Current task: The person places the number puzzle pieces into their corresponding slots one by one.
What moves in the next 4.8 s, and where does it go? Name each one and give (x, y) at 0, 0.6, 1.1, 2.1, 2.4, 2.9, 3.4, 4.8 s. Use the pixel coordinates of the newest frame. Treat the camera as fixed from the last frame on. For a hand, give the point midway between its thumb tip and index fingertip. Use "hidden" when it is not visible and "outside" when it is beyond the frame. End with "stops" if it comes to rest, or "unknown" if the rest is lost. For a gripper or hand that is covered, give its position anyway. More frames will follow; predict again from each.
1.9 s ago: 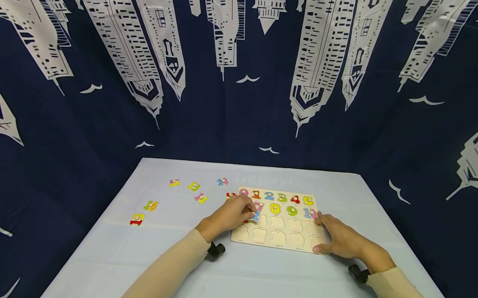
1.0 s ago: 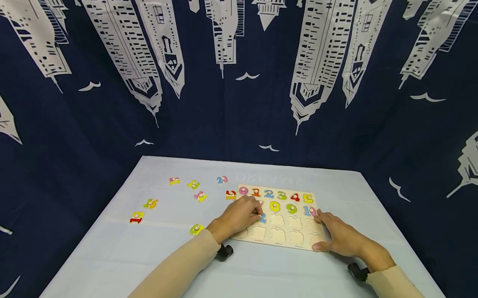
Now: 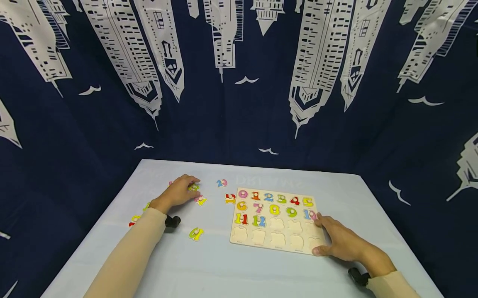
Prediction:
yellow and green number 13 piece: (195, 188) (194, 189) (193, 191) (249, 212) (269, 222) (278, 226) stops
left hand: (205, 187) (199, 188) (197, 189) (253, 210) (274, 219) (283, 225) (281, 225) (209, 198)

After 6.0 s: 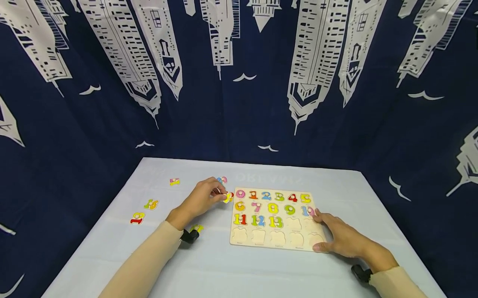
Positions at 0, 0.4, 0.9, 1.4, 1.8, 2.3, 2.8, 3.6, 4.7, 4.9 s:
pink and yellow number 14 piece: (226, 197) (252, 205) (281, 219) (294, 223) stops
yellow and red number 15 piece: (231, 195) (231, 195) (231, 195) (231, 195) (231, 195) (231, 195) (230, 196) (228, 197) (291, 219) (303, 226)
left hand: (232, 197) (257, 204) (287, 217) (301, 223) (300, 223) (288, 215) (249, 193) (233, 195) (297, 215) (309, 223)

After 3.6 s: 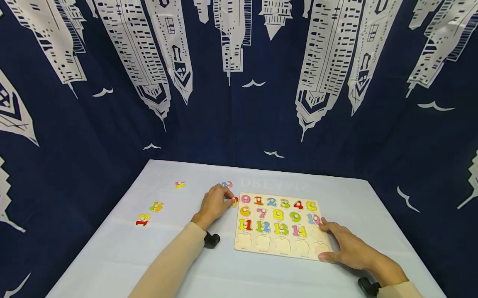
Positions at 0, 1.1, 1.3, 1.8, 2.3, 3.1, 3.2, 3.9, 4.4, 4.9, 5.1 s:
yellow and red number 15 piece: (234, 201) (298, 226) (310, 233) (319, 235) stops
green and orange number 16 piece: (156, 206) (156, 206) (156, 206) (156, 206) (156, 206) (156, 206) (156, 206) (157, 206) (157, 207) (183, 203) (202, 211)
left hand: (239, 200) (304, 222) (315, 230) (324, 232) (324, 231) (256, 210) (248, 209) (165, 207) (162, 206) (190, 204) (209, 212)

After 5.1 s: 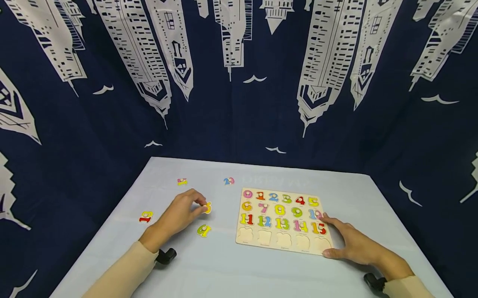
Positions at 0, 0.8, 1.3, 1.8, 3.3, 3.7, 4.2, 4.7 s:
green and orange number 16 piece: (205, 208) (246, 234) stops
yellow and pink number 17 piece: (182, 181) (182, 181) (182, 181) (182, 181) (187, 187) (188, 187) (202, 189) (240, 216)
left hand: (211, 208) (252, 233) (251, 234) (239, 215) (195, 187) (196, 187) (211, 190) (247, 217)

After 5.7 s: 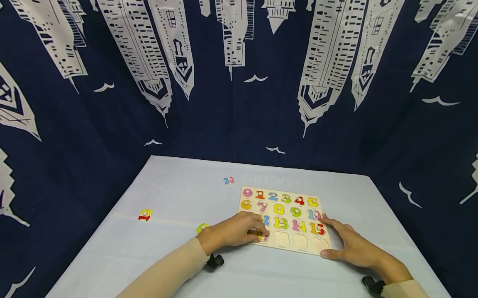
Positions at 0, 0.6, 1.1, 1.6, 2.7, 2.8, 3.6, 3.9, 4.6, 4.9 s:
red and yellow number 18 piece: (145, 215) (145, 215) (145, 215) (145, 214) (160, 209) (168, 207) (251, 219) (273, 234) (282, 239) (281, 239)
left hand: (270, 238) (270, 236) (229, 219) (156, 211) (167, 212) (175, 210) (258, 223) (279, 236) (289, 241) (288, 241)

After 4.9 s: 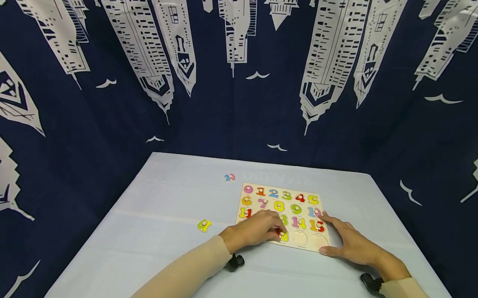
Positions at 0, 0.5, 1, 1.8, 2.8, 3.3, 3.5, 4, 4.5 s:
yellow and green number 19 piece: (204, 225) (205, 225) (206, 224) (207, 226) (241, 222) (292, 233) (302, 238) stops
left hand: (289, 237) (262, 227) (214, 223) (211, 226) (246, 221) (297, 232) (307, 237) (306, 238) (297, 225)

